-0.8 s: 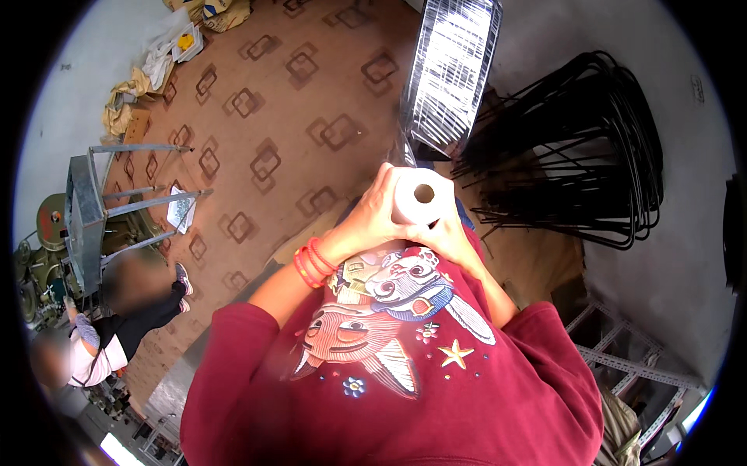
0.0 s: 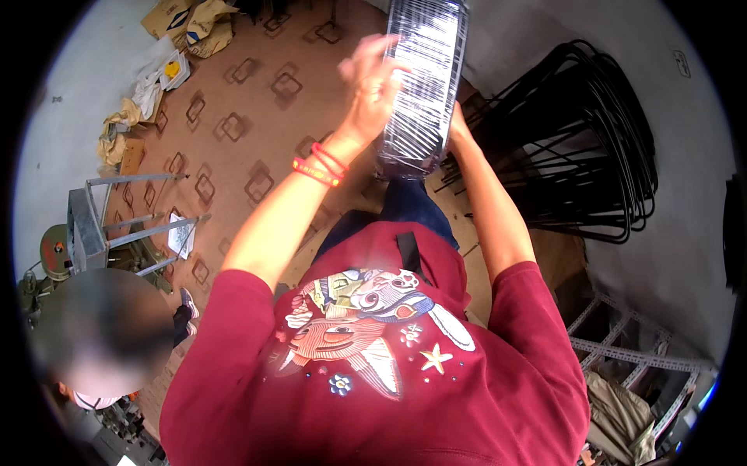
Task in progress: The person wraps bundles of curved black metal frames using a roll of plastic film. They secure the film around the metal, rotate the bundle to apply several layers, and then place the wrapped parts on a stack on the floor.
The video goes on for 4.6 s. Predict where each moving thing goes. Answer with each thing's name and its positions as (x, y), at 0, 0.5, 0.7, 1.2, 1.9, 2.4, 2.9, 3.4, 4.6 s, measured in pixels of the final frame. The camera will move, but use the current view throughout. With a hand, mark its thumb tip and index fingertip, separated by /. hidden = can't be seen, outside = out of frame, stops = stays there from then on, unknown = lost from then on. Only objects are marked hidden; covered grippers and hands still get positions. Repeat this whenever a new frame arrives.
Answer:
roll of plastic film: (367, 142) (354, 109) (341, 120) (320, 183) (440, 179) (406, 141) (376, 110) (307, 131) (380, 25)
wrapped bundle of black metal frames: (421, 84) (404, 79) (410, 83) (391, 62) (383, 81) (383, 81) (412, 77) (397, 76) outside
left hand: (402, 88)/(402, 74) (356, 103)/(370, 101) (354, 121)/(328, 113) (347, 186)/(310, 173) (334, 168)/(343, 162) (358, 113)/(374, 116) (388, 115)/(369, 109) (313, 122)/(297, 124) (352, 3)/(369, 19)
right hand: (421, 98)/(418, 87) (374, 99)/(363, 97) (400, 115)/(392, 114) (367, 151)/(346, 122) (415, 205)/(444, 170) (383, 120)/(377, 109) (430, 125)/(415, 120) (415, 130)/(395, 131) (426, 24)/(427, 24)

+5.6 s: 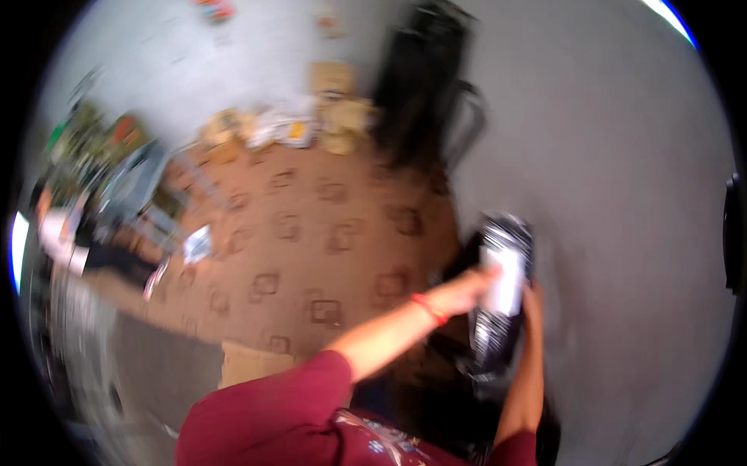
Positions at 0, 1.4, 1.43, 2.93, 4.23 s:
roll of plastic film: (504, 280) (110, 354) (106, 350) (52, 296) (69, 209)
left hand: (496, 271)/(509, 274) (107, 359)/(111, 346) (103, 355)/(108, 342) (49, 296)/(49, 293) (66, 206)/(69, 203)
right hand: (518, 281)/(524, 277) (141, 335)/(141, 331) (136, 333)/(137, 329) (51, 292)/(54, 295) (67, 209)/(71, 204)

